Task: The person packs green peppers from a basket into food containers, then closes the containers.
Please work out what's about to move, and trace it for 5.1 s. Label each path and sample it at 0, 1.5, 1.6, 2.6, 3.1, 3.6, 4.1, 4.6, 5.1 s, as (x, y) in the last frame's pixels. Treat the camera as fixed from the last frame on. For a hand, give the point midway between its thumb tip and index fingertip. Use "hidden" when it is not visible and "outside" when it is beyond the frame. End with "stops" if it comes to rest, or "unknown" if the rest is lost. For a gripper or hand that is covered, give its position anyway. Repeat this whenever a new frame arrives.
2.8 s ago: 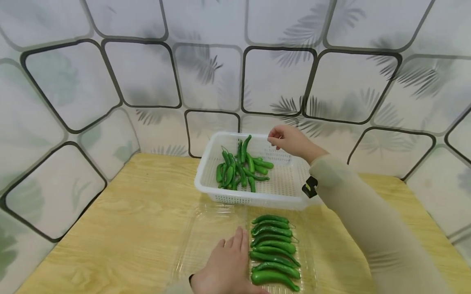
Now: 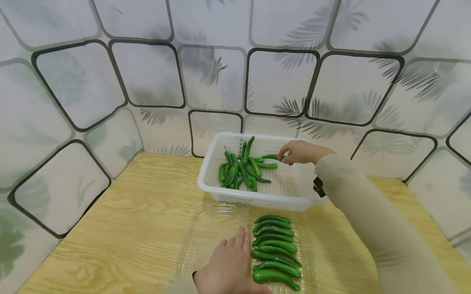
green pepper: (273, 157) (280, 185) (281, 185) (284, 187) (288, 191) (289, 199) (288, 219) (283, 260) (285, 283)
right hand: (280, 162) (294, 193) (295, 193) (299, 196) (302, 201) (304, 211) (304, 230) (297, 270) (295, 287)

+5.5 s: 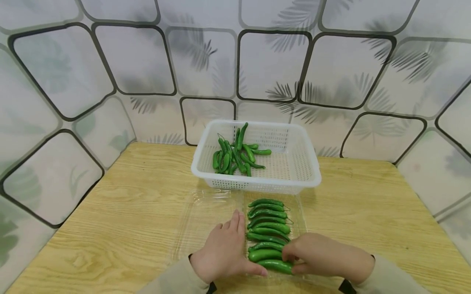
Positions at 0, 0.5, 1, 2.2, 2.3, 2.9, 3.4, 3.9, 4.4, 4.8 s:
green pepper: hidden hidden hidden hidden hidden hidden (227, 172) (232, 167) (241, 159) (261, 166)
left hand: (255, 240) (258, 241) (259, 239) (220, 174) (222, 178) (220, 175) (221, 172) (219, 165) (228, 161) (245, 169)
right hand: (289, 269) (287, 197) (291, 194) (287, 195) stops

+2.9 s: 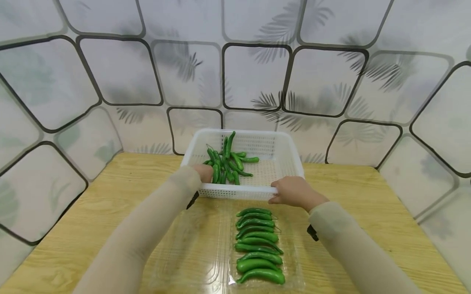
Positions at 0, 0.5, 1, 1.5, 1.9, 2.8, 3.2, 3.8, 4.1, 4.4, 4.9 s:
green pepper: hidden (215, 180) (219, 175) (227, 166) (246, 173) (259, 208) (259, 209) (257, 208) stops
left hand: (208, 183) (208, 179) (206, 173) (215, 168) (231, 176) (248, 208) (246, 208) (245, 207) (247, 205) (247, 187) (239, 177)

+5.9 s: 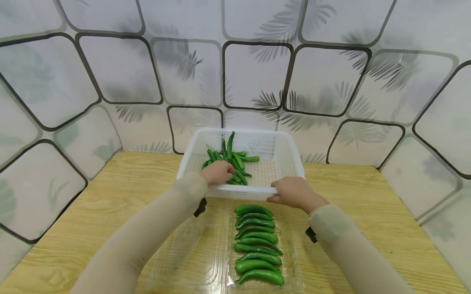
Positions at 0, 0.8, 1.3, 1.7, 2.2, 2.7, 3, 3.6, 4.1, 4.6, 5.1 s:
short green pepper: hidden hidden hidden (235, 175) (237, 168) (244, 173) (254, 184) (261, 213) (262, 215) stops
left hand: (234, 175) (223, 187) (222, 189) (226, 179) (229, 171) (235, 177) (243, 188) (251, 213) stops

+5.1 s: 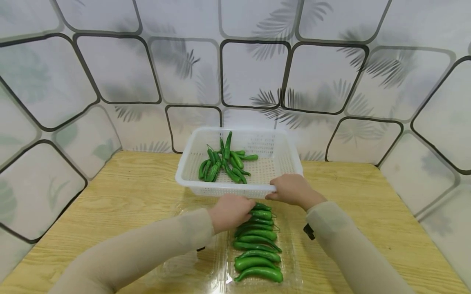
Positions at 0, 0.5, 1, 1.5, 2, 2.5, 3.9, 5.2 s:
pair of green peppers: hidden hidden hidden hidden hidden hidden (229, 183) (254, 194)
left hand: (249, 213) (228, 173) (217, 173) (220, 177) (216, 175) (219, 179) (219, 184) (247, 194)

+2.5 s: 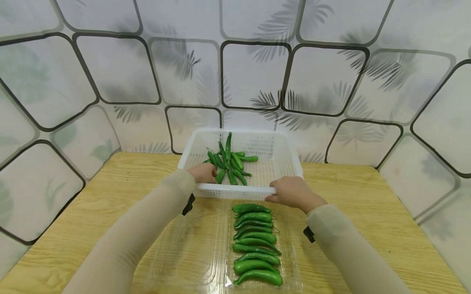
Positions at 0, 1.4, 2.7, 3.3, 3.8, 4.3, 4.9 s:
pair of green peppers: hidden (229, 184) (254, 196) (261, 217) (262, 221) stops
left hand: (218, 180) (219, 185) (247, 196) (252, 217) (252, 221) (251, 222) (250, 224)

